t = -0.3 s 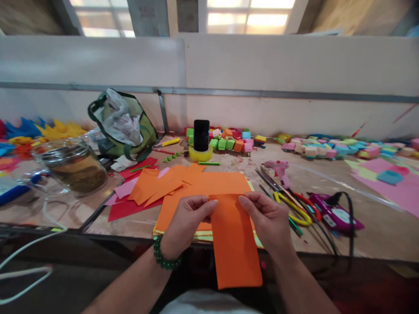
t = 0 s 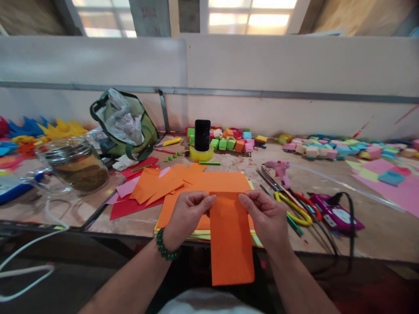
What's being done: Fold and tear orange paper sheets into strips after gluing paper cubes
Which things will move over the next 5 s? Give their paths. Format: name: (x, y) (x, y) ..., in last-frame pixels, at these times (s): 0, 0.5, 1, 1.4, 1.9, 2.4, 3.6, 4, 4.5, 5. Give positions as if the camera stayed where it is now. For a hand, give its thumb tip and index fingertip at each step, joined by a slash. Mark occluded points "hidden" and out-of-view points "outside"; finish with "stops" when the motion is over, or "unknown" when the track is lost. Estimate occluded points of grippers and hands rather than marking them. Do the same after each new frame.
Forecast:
folded orange paper sheet: (231, 237) (220, 210) (225, 211) (224, 215) (224, 217) (224, 212) (221, 216) stops
left hand: (218, 196)/(212, 211) (217, 189)/(216, 174) (222, 221)/(222, 219) (222, 223)/(223, 218) (221, 226)/(223, 218) (219, 227)/(223, 217) (213, 251)/(213, 226) (207, 255)/(210, 229) (202, 257)/(208, 232) (198, 259)/(206, 237)
right hand: (239, 196)/(240, 201) (235, 192)/(237, 197) (239, 197)/(240, 198) (228, 202)/(229, 201) (214, 210)/(225, 202) (218, 193)/(225, 193) (211, 207)/(221, 201) (209, 205)/(223, 200) (211, 204)/(221, 197) (211, 199)/(222, 198)

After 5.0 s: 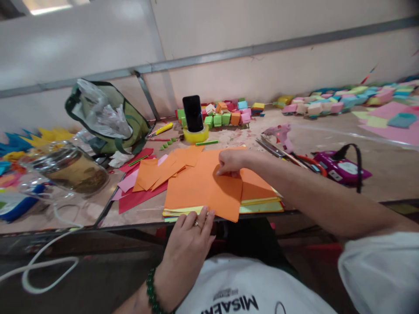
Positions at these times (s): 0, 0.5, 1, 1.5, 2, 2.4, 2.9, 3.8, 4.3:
folded orange paper sheet: (225, 189) (225, 189) (233, 184) (250, 208) (249, 201) (235, 177) (238, 179) (237, 180) (234, 181)
left hand: (209, 232)/(214, 213) (209, 232)/(212, 215) (222, 195)/(226, 200) (234, 182)/(228, 195) (224, 169)/(218, 183) (202, 176)/(215, 169) (234, 202)/(232, 183) (237, 214)/(235, 192) (237, 213)/(236, 194)
right hand: (214, 178)/(225, 175) (219, 178)/(225, 170) (230, 185)/(231, 167) (241, 190)/(239, 178) (232, 176)/(227, 168) (222, 162)/(220, 157) (221, 164)/(220, 159) (217, 177)/(219, 173) (211, 179)/(219, 172)

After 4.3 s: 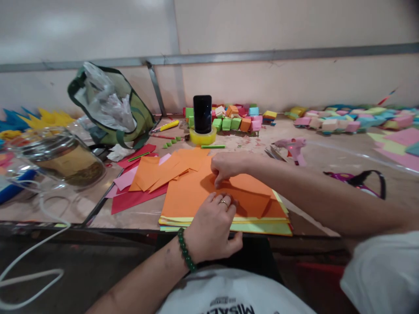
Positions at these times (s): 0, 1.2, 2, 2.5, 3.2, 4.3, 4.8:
folded orange paper sheet: (240, 194) (238, 191) (223, 195) (235, 200) (238, 197) (246, 194) (244, 191)
left hand: (241, 232)/(241, 208) (252, 233)/(235, 205) (212, 200)/(214, 193) (224, 215)/(226, 195) (229, 210)/(223, 197) (228, 199)/(231, 190) (229, 196)/(233, 197)
right hand: (214, 188)/(224, 181) (200, 176)/(213, 175) (233, 203)/(227, 205) (268, 229)/(254, 229) (266, 226)/(249, 228) (269, 225)/(252, 227) (293, 213)/(283, 202)

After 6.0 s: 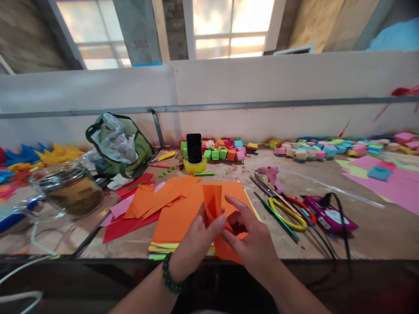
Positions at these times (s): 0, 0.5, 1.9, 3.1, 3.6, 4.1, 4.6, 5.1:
folded orange paper sheet: (221, 220) (222, 232) (228, 216) (226, 223) (226, 229) (223, 236) (222, 240) (218, 198)
left hand: (226, 216)/(223, 198) (205, 224)/(207, 209) (194, 228)/(200, 199) (204, 216)/(207, 216) (199, 215)/(193, 230) (196, 225)/(189, 234) (197, 227)/(191, 236) (202, 197)/(200, 185)
right hand: (222, 224)/(226, 197) (251, 220)/(240, 210) (249, 229)/(244, 226) (247, 220)/(243, 211) (248, 222)/(243, 216) (252, 222)/(248, 224) (253, 221)/(248, 229) (239, 194)/(242, 182)

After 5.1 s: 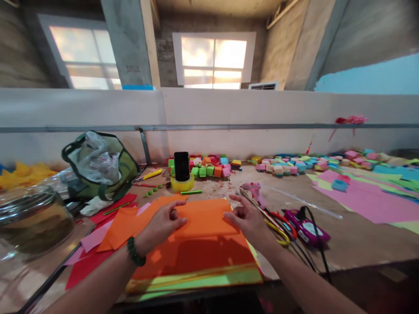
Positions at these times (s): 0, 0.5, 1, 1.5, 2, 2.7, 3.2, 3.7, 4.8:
folded orange paper sheet: (205, 218) (207, 229) (208, 229) (199, 233) (206, 235) (203, 236) (203, 236) (204, 235) (203, 238)
left hand: (188, 219)/(187, 205) (188, 228)/(191, 206) (188, 232)/(205, 235) (182, 238)/(203, 246) (185, 244)/(201, 252) (173, 258)/(183, 258) (160, 260)/(180, 251) (191, 266)/(203, 257) (187, 244)/(177, 217)
right hand: (225, 213)/(227, 200) (223, 227)/(223, 208) (221, 228)/(220, 211) (217, 240)/(201, 251) (215, 255)/(220, 260) (233, 252)/(229, 262) (239, 251)/(232, 260) (224, 254)/(218, 261) (221, 247)/(226, 220)

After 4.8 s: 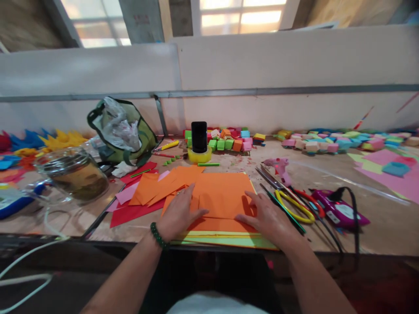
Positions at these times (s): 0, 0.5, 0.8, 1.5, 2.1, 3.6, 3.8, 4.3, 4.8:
folded orange paper sheet: (221, 206) (228, 220) (232, 210) (236, 212) (228, 220) (231, 237) (232, 241) (212, 218) (234, 199)
left hand: (206, 209)/(196, 185) (215, 222)/(207, 210) (218, 212)/(217, 206) (214, 203)/(210, 203) (231, 212)/(233, 212) (226, 212)/(222, 194) (226, 212)/(224, 219) (202, 189)/(194, 197) (220, 207)/(223, 192)
right hand: (238, 215)/(245, 192) (246, 226)/(243, 203) (250, 211)/(255, 186) (259, 211)/(259, 209) (244, 209)/(248, 193) (234, 221)/(237, 206) (231, 223)/(234, 212) (262, 218)/(267, 203) (246, 215)/(238, 210)

